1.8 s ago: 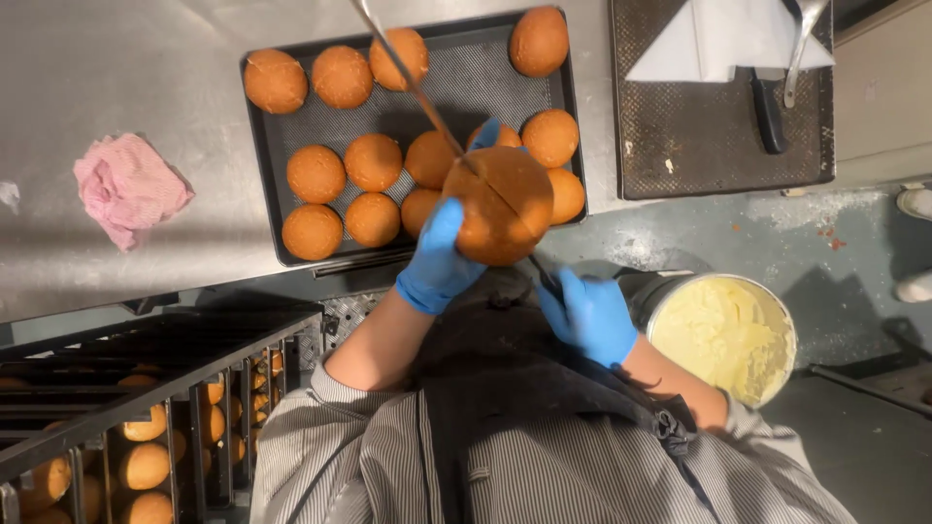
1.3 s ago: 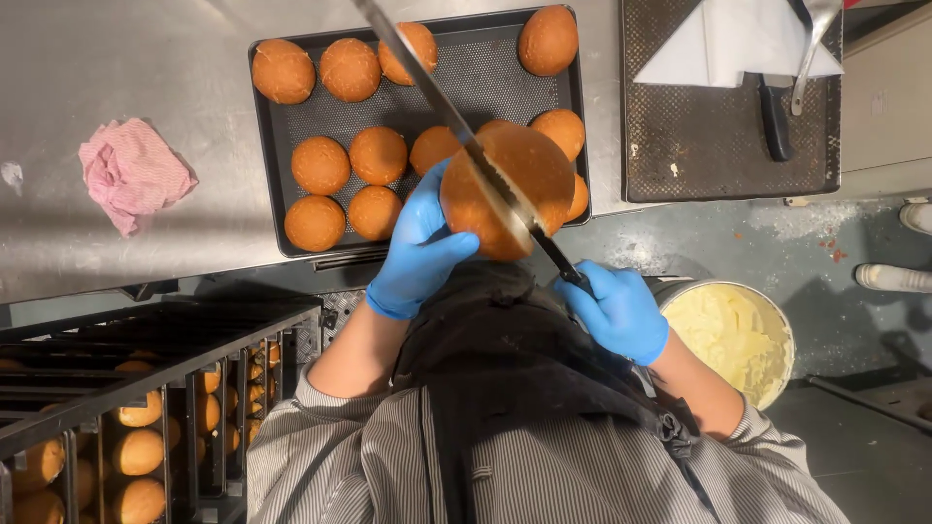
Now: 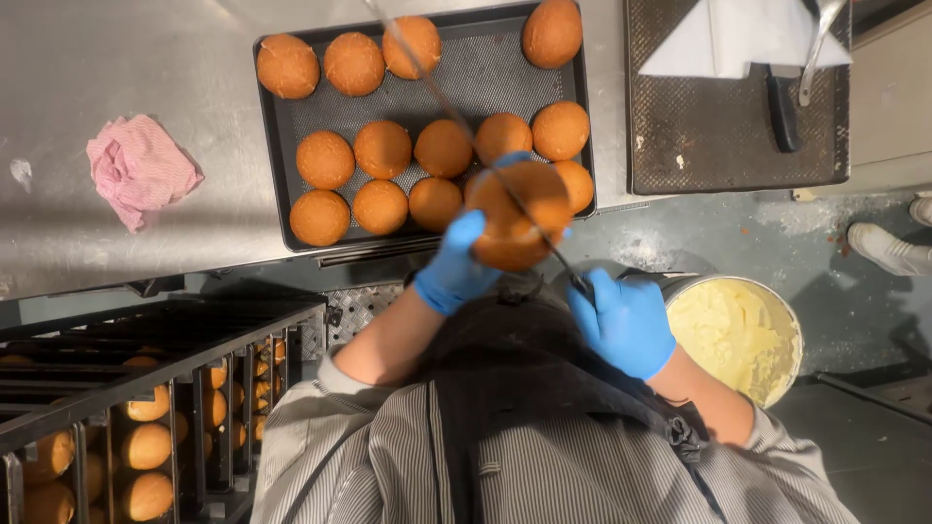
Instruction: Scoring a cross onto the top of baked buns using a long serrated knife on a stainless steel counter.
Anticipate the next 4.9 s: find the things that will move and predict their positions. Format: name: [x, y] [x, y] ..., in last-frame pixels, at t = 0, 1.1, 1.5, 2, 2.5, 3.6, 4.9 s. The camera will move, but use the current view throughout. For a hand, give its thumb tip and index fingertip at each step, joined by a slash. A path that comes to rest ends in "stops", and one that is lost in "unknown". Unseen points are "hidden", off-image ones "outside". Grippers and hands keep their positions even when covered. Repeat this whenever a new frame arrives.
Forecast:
long serrated knife: [475, 143] [446, 151] [421, 165] [479, 139] [480, 136] [482, 122] [701, 118]
round golden bun: [517, 215] [505, 215] [481, 191] [484, 177] [494, 172] [509, 167] [489, 52]
round golden bun: [552, 32] [552, 32] [552, 32] [552, 32] [552, 32] [552, 32] [579, 40]
left hand: [462, 185]/[499, 143] [446, 197]/[498, 158] [439, 176]/[481, 152] [431, 168]/[478, 120] [440, 162]/[500, 130] [482, 174]/[475, 126] [576, 29]/[560, 36]
right hand: [571, 293]/[581, 284] [551, 276]/[557, 270] [579, 273]/[598, 265] [555, 287]/[560, 278] [554, 286]/[564, 278] [562, 262]/[564, 264] [668, 233]/[677, 247]

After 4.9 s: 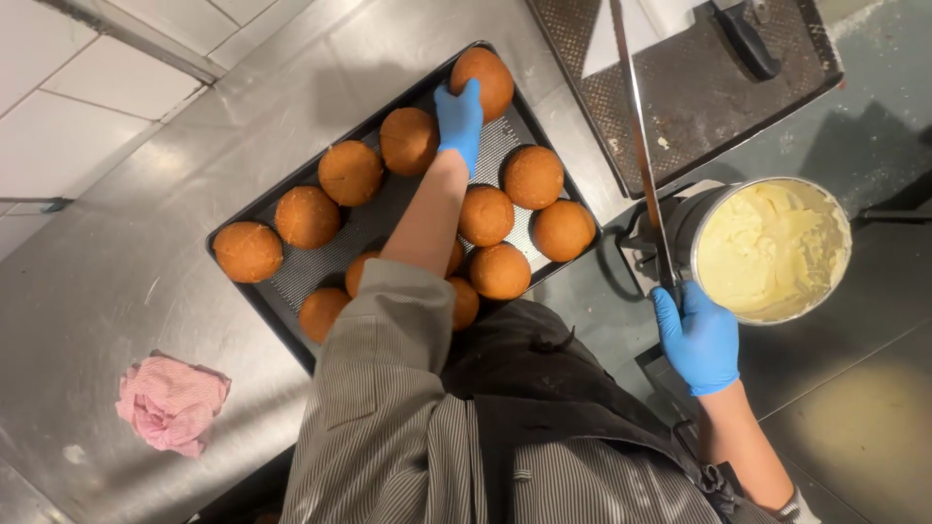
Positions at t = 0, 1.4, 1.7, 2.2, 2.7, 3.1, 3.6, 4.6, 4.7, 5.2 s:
long serrated knife: [644, 153] [464, 255] [460, 275] [453, 269] [457, 280] [443, 339] [439, 308] [443, 318] [451, 317] [436, 293]
round golden bun: [482, 83] [517, 328] [496, 319] [531, 335] [524, 361] [487, 372] [483, 382] [456, 365] [465, 371] [493, 367]
left hand: [475, 76]/[461, 78] [469, 364]/[491, 275] [457, 342]/[493, 285] [476, 354]/[507, 292] [518, 427]/[477, 331] [430, 376]/[483, 314] [422, 406]/[464, 317] [410, 377]/[440, 305] [414, 388]/[443, 311] [439, 386]/[461, 308]
right hand: [655, 291]/[668, 296] [585, 387]/[587, 378] [583, 385]/[591, 373] [570, 383]/[581, 372] [596, 393]/[599, 388] [594, 408]/[605, 395] [589, 416]/[600, 409] [581, 406]/[595, 397] [582, 406]/[594, 395] [568, 390]/[581, 381]

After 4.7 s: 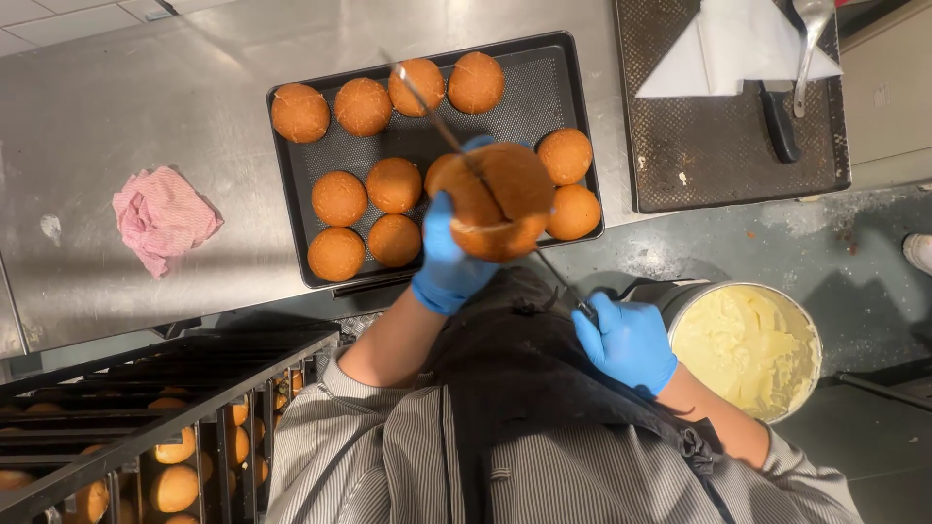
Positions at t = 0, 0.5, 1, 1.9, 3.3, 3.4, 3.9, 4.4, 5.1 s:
long serrated knife: [488, 189] [483, 164] [468, 191] [474, 153] [501, 144] [502, 132] [524, 109] [700, 124] [646, 97]
round golden bun: [494, 201] [518, 212] [503, 219] [492, 184] [544, 197] [549, 190] [553, 151] [574, 69] [555, 78]
round golden bun: [339, 199] [339, 199] [339, 199] [339, 199] [339, 199] [339, 199] [339, 199] [339, 199] [365, 204]
left hand: [450, 184]/[494, 146] [470, 197]/[508, 157] [437, 175]/[517, 155] [453, 183]/[489, 134] [497, 156]/[542, 126] [498, 153]/[545, 122] [521, 155]/[524, 127] [554, 57]/[558, 56] [354, 190]/[335, 188]
right hand: [575, 312]/[589, 306] [566, 296]/[581, 293] [592, 299]/[609, 288] [570, 305]/[585, 301] [574, 290]/[590, 285] [572, 274]/[589, 269] [583, 242]/[586, 256] [681, 229]/[688, 234] [657, 232]/[663, 242]

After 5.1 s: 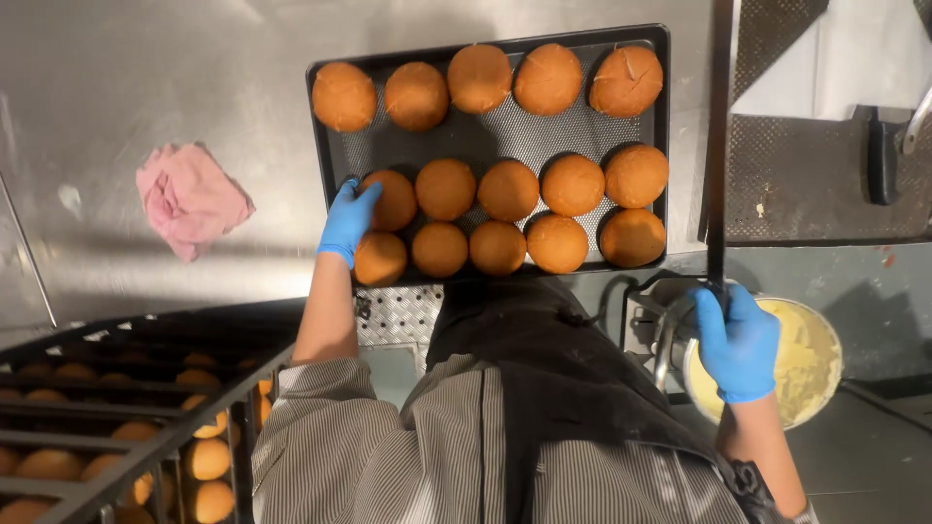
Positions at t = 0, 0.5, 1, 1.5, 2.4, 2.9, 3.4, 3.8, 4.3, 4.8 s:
long serrated knife: [719, 146] [621, 170] [534, 235] [577, 218] [564, 212] [549, 207] [521, 240] [552, 212] [557, 212] [539, 206]
round golden bun: [387, 199] [370, 218] [561, 292] [608, 306] [630, 336] [617, 319] [572, 285] [580, 288] [601, 317] [591, 303]
left hand: [377, 183]/[355, 174] [319, 220]/[365, 179] [492, 269]/[548, 193] [561, 300]/[595, 203] [588, 339]/[619, 239] [577, 343]/[578, 268] [521, 238]/[584, 237] [523, 252]/[581, 213] [553, 283]/[602, 255] [537, 277]/[582, 229]
right hand: [701, 293]/[705, 302] [644, 317]/[639, 310] [611, 375]/[620, 361] [637, 380]/[645, 371] [617, 368]/[631, 364] [632, 374]/[633, 368] [635, 376]/[652, 367] [625, 374]/[641, 370] [619, 370]/[636, 367] [603, 353]/[620, 349]

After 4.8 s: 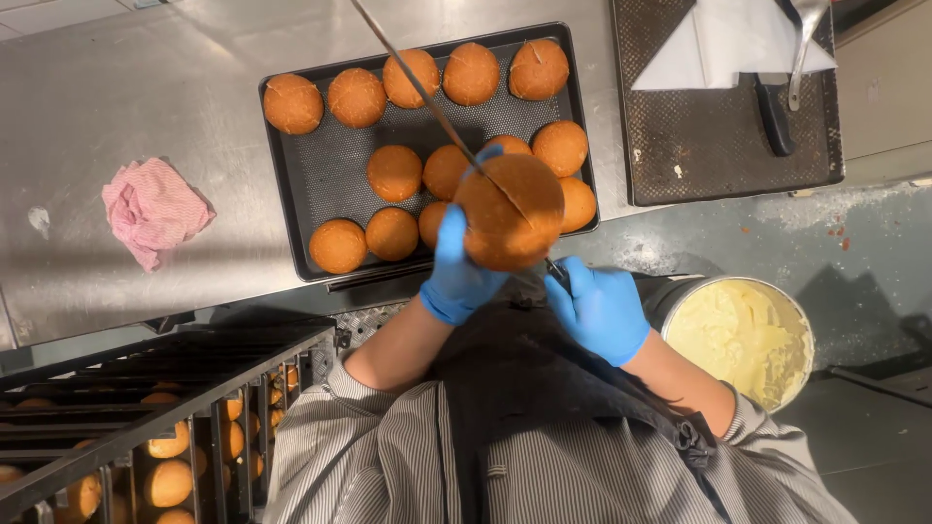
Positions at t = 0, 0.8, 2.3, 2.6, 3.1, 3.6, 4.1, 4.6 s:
long serrated knife: [466, 151] [517, 134] [472, 181] [420, 148] [343, 179] [462, 129] [542, 120] [525, 104]
round golden bun: [510, 213] [463, 190] [473, 213] [441, 207] [288, 189] [321, 168] [293, 168] [293, 168]
round golden bun: [395, 172] [395, 172] [395, 172] [395, 172] [395, 172] [395, 172] [424, 168] [338, 140]
left hand: [460, 200]/[501, 157] [398, 176]/[471, 135] [438, 197]/[489, 170] [400, 191]/[454, 149] [311, 203]/[303, 163] [314, 164]/[314, 153] [423, 163]/[419, 146] [292, 151]/[356, 127]
right hand: [550, 286]/[564, 280] [588, 297]/[589, 286] [554, 304]/[564, 296] [526, 284]/[538, 276] [447, 274]/[458, 277] [503, 247]/[523, 253] [560, 249]/[568, 259] [563, 249]/[564, 253]

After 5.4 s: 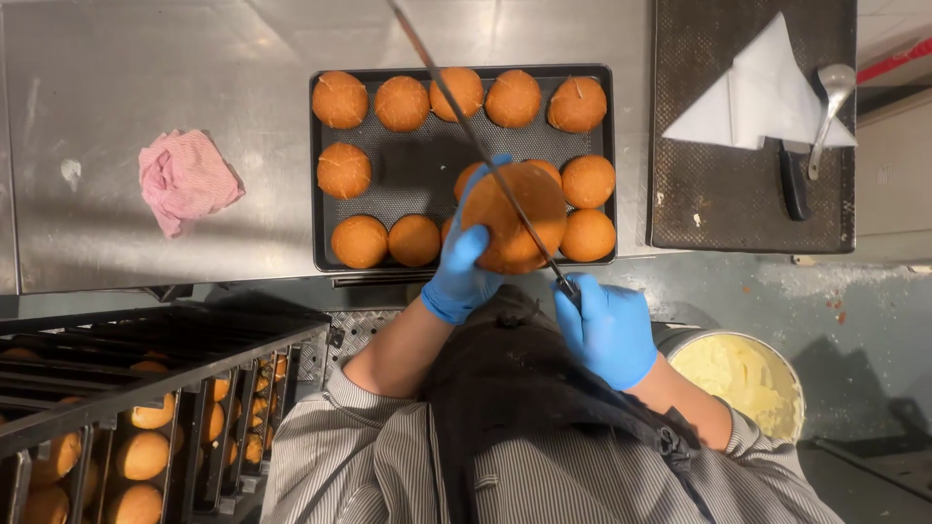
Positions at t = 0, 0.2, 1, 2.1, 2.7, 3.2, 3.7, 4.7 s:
long serrated knife: [484, 153] [479, 199] [476, 182] [459, 176] [479, 212] [468, 190] [461, 178] [490, 177]
round golden bun: [514, 217] [483, 208] [515, 230] [488, 235] [491, 241] [508, 252] [517, 259] [487, 227]
left hand: [475, 231]/[495, 163] [455, 217]/[477, 162] [490, 253]/[492, 196] [447, 221]/[484, 169] [454, 239]/[493, 179] [466, 251]/[507, 210] [473, 262]/[516, 211] [448, 211]/[475, 166]
right hand: [561, 302]/[568, 292] [564, 319]/[573, 310] [557, 306]/[570, 299] [564, 328]/[576, 319] [566, 333]/[578, 326] [558, 325]/[568, 317] [548, 313]/[559, 304] [563, 320]/[565, 309]

